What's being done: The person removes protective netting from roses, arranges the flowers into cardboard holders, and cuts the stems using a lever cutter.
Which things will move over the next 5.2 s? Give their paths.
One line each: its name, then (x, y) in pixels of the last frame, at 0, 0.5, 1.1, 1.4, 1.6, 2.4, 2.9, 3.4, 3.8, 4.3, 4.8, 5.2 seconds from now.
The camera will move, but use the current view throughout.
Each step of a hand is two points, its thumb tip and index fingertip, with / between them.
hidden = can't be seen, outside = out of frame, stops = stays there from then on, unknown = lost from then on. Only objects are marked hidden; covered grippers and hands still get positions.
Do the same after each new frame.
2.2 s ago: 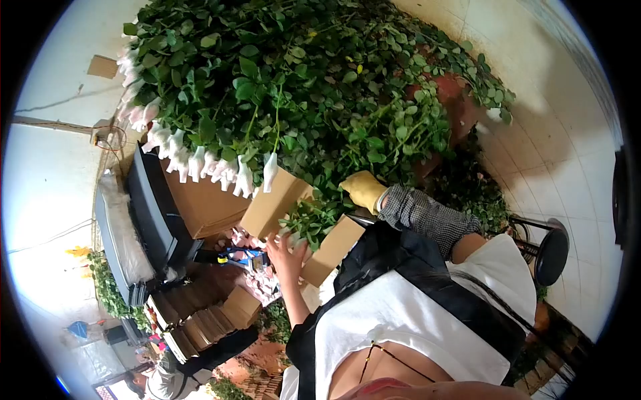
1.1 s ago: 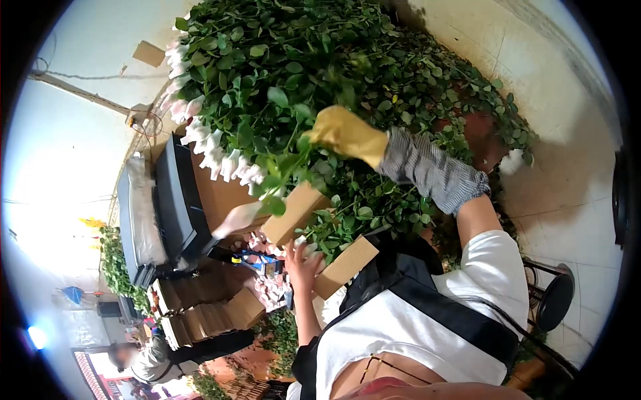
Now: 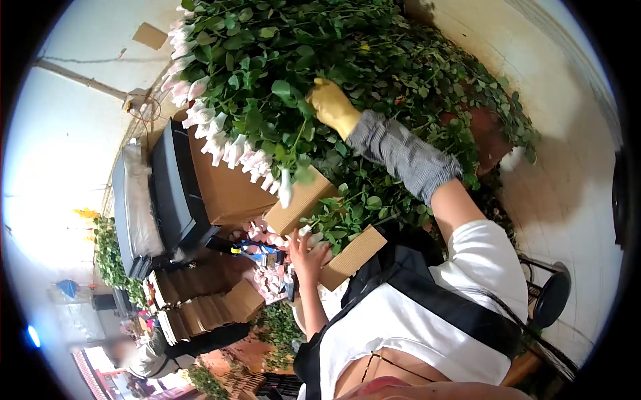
long-stemmed rose with white netted bud: (301, 133) (322, 129) (362, 156) (362, 159) (362, 159) hidden hidden hidden hidden hidden hidden hidden
long-stemmed pink rose: hidden hidden hidden hidden hidden (384, 44) (350, 197) (355, 185) (324, 194) stops
white mesh bud sleeve: hidden hidden hidden hidden hidden hidden (324, 244) (324, 244) (324, 244) (324, 244) (299, 259) hidden
white mesh bud sleeve: hidden hidden hidden hidden hidden (337, 88) (307, 243) (315, 218) (292, 227) stops
left hand: (325, 245)/(310, 234) (326, 245)/(309, 233) (325, 245)/(308, 234) (325, 246)/(309, 234) (326, 246)/(309, 234) (324, 244)/(306, 233) (325, 247)/(309, 233) (315, 252)/(300, 240) (321, 257)/(318, 263) (287, 268)/(289, 275) (282, 266)/(287, 267) (303, 239)/(302, 244)
right hand: (312, 106)/(308, 100) (357, 113)/(353, 113) (372, 133)/(370, 131) (375, 127)/(365, 123) (384, 118)/(375, 113) (410, 42)/(399, 29) (383, 169)/(366, 165) (388, 176)/(380, 160) (338, 247)/(338, 240) (331, 243)/(334, 234) (340, 238)/(340, 230) (329, 229)/(329, 223)

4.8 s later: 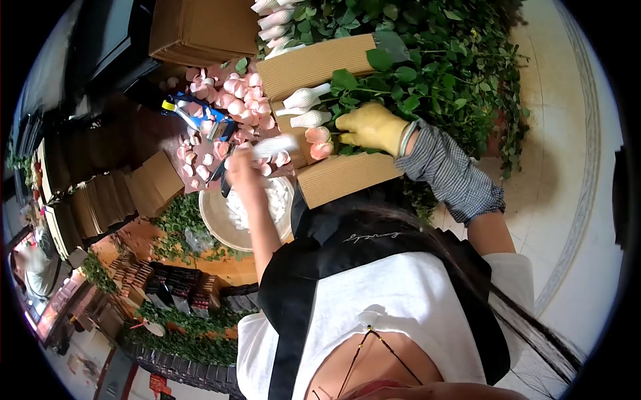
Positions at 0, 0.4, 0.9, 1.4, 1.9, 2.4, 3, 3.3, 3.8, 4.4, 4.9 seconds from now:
white mesh bud sleeve: (306, 97) (306, 97) (306, 97) (306, 97) (306, 97) (306, 97) (241, 153) hidden hidden hidden hidden
left hand: (250, 151)/(256, 153) (303, 121)/(292, 126) (282, 139)/(276, 135) (264, 124)/(265, 128) (308, 107)/(289, 110) (240, 130)/(241, 137) (232, 167)/(229, 176) (207, 216)/(197, 216) (289, 146)/(290, 144) (294, 145)/(293, 140) (321, 151)/(316, 146)
right hand: (347, 140)/(346, 129) (337, 122)/(337, 113) (333, 105)/(335, 100) (335, 98)/(338, 99) (339, 105)/(338, 104) (327, 95)/(328, 87) (333, 94)/(332, 84) (345, 122)/(335, 103) (338, 147)/(327, 132) (332, 156)/(330, 137) (334, 151)/(333, 136)

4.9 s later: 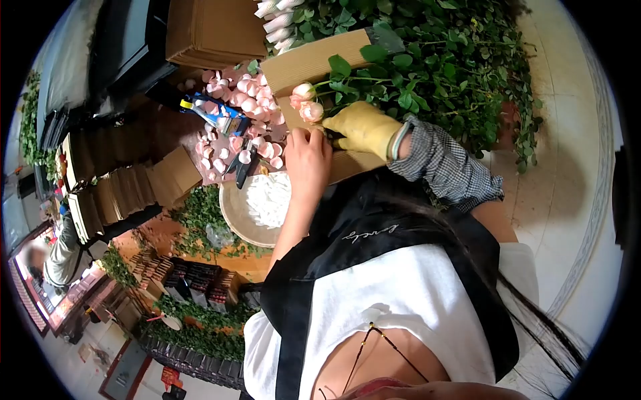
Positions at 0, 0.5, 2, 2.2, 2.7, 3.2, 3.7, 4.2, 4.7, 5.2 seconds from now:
small cardboard divider: hidden hidden (179, 171) (179, 171) (179, 171) (184, 158) (314, 130) (319, 118) stops
left hand: (323, 140)/(317, 135) (325, 141)/(319, 132) (312, 112)/(296, 106) (298, 117)/(286, 108) (192, 193)/(187, 194) (187, 160)/(175, 170) (300, 129)/(297, 135) (336, 145)/(316, 102) (332, 141)/(317, 102) (330, 137)/(316, 104)
right hand: (336, 140)/(336, 127) (325, 118)/(324, 110) (315, 101)/(304, 93) (314, 104)/(304, 91) (324, 136)/(317, 119) (325, 135)/(321, 117) (336, 126)/(325, 116) (325, 114)/(332, 104) (385, 180)/(368, 167) (348, 165)/(355, 155)

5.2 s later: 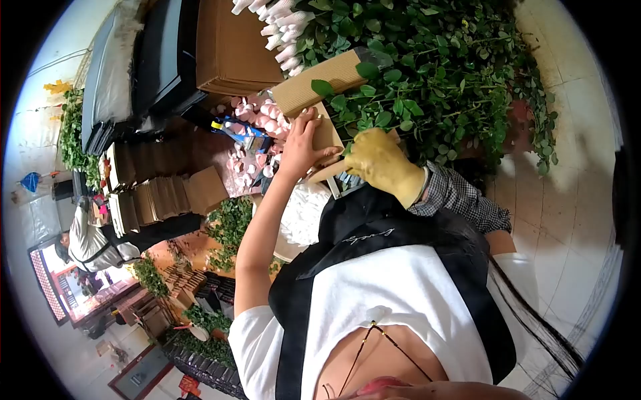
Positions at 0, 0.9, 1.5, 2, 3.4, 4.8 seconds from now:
black plier stapler: (266, 178) (266, 178) (266, 178) (269, 177) (310, 199) (291, 141)
left hand: (334, 148)/(319, 120) (329, 154)/(316, 124) (324, 152)/(312, 141) (269, 187)/(254, 174) (312, 216)/(295, 193) (292, 143)/(297, 147)
right hand: (346, 169)/(351, 160) (340, 118)/(332, 110) (330, 131)/(315, 113) (335, 144)/(317, 131) (331, 140)/(314, 133) (327, 134)/(310, 129)

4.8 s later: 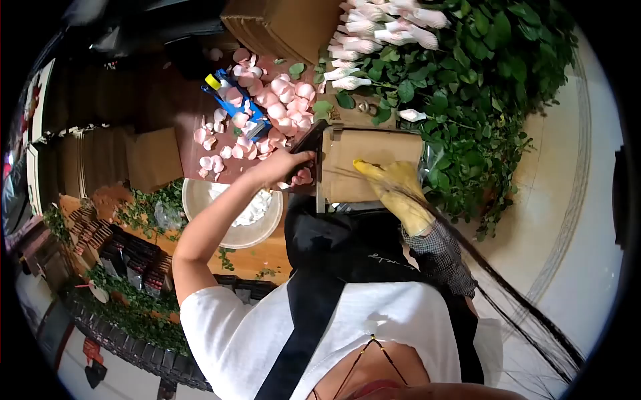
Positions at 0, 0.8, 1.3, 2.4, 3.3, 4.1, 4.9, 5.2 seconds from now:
black plier stapler: (306, 148) (428, 202) (418, 190) (444, 207) (341, 224) (226, 163) stops
left hand: (312, 156)/(312, 159) (388, 187)/(402, 162) (383, 182)/(388, 172) (410, 195)/(420, 184) (360, 242)/(338, 226) (236, 200)/(219, 189) (256, 216)/(247, 206) (249, 213)/(242, 203)
right hand: (370, 177)/(358, 163) (430, 218)/(438, 210) (426, 211)/(417, 195) (440, 228)/(433, 217) (358, 258)/(358, 234) (255, 142)/(266, 139) (386, 190)/(400, 193) (303, 169)/(312, 158)

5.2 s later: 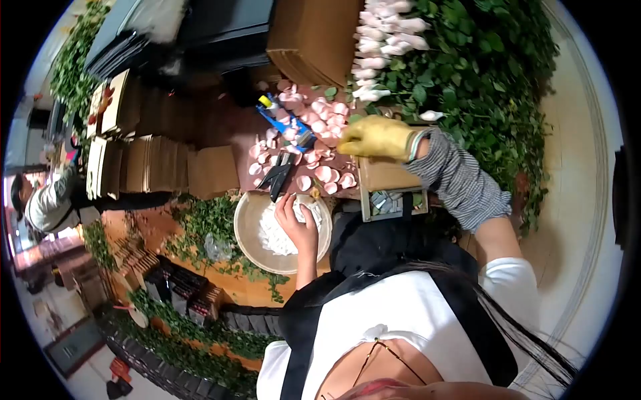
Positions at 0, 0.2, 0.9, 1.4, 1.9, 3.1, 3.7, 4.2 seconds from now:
corrugated cardboard holder with roses: (396, 160) (396, 160) (396, 160) (396, 160) (397, 156) (501, 211) (537, 250) (530, 261)
left hand: (301, 205)/(294, 195) (286, 187)/(290, 190) (320, 152)/(326, 154) (465, 118)/(466, 114) (447, 175)/(453, 157) (509, 279)/(524, 267) (519, 259)/(539, 208) (490, 253)/(509, 206)
right hand: (344, 151)/(350, 144) (280, 125)/(287, 117) (310, 176)/(308, 179) (476, 175)/(465, 181) (461, 190)/(454, 197) (497, 196)/(483, 183) (520, 259)/(522, 259) (511, 257)/(510, 254)

